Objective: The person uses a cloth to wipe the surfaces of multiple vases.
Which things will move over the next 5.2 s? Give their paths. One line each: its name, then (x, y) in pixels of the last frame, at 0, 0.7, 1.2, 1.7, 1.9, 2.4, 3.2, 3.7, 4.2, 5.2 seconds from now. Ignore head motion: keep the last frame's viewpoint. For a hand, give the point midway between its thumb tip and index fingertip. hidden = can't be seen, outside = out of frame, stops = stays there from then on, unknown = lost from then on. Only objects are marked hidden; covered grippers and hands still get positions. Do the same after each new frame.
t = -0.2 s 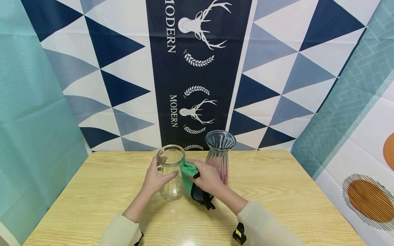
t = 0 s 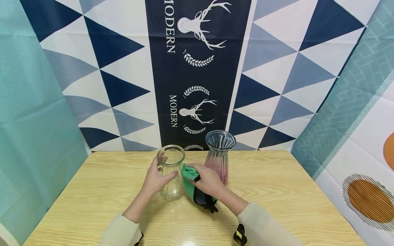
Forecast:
right hand: (193, 173) (193, 169) (193, 175) (195, 177) (197, 180) (195, 169) (196, 175) (194, 170) (195, 177) (194, 175)

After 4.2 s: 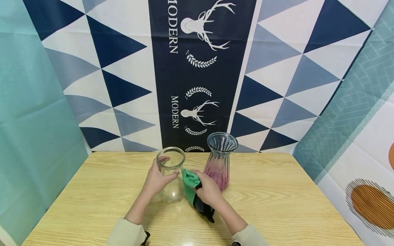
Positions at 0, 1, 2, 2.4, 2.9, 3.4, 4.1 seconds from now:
green and black cloth: (196, 194) (194, 193) (193, 189) (192, 186) (192, 191) stops

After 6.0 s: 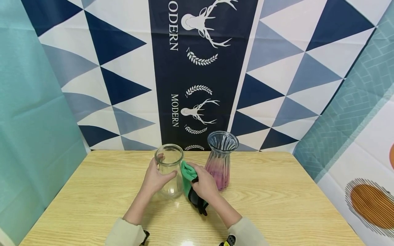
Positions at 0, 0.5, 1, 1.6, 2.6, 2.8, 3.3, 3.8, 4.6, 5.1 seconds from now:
green and black cloth: (192, 187) (190, 182) (191, 183) (191, 183) (205, 185) (208, 185) (219, 186) (231, 181) (230, 184) (237, 192)
left hand: (176, 163) (177, 162) (176, 161) (175, 162) (178, 173) (186, 174) (204, 168) (217, 156) (223, 155) (223, 155)
right hand: (195, 172) (193, 167) (194, 169) (194, 168) (208, 166) (211, 167) (225, 169) (243, 164) (238, 169) (240, 174)

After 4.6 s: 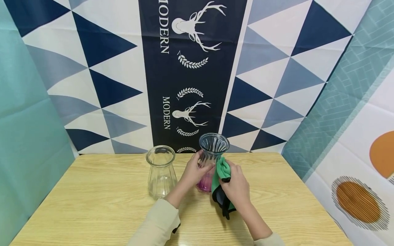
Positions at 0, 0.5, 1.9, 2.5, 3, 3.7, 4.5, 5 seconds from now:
green and black cloth: (222, 184) (228, 193) (227, 179) (226, 186) (228, 183) stops
right hand: (229, 169) (232, 174) (235, 162) (231, 170) (234, 166) (231, 165) stops

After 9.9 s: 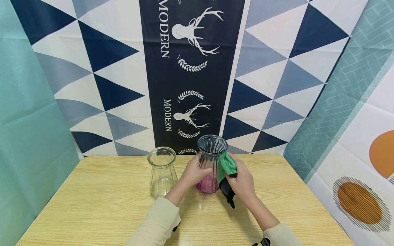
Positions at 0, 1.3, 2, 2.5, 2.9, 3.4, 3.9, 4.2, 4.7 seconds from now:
green and black cloth: (226, 178) (227, 179) (228, 183) (227, 179) (227, 185) (227, 185) (228, 182) (227, 184) (227, 188)

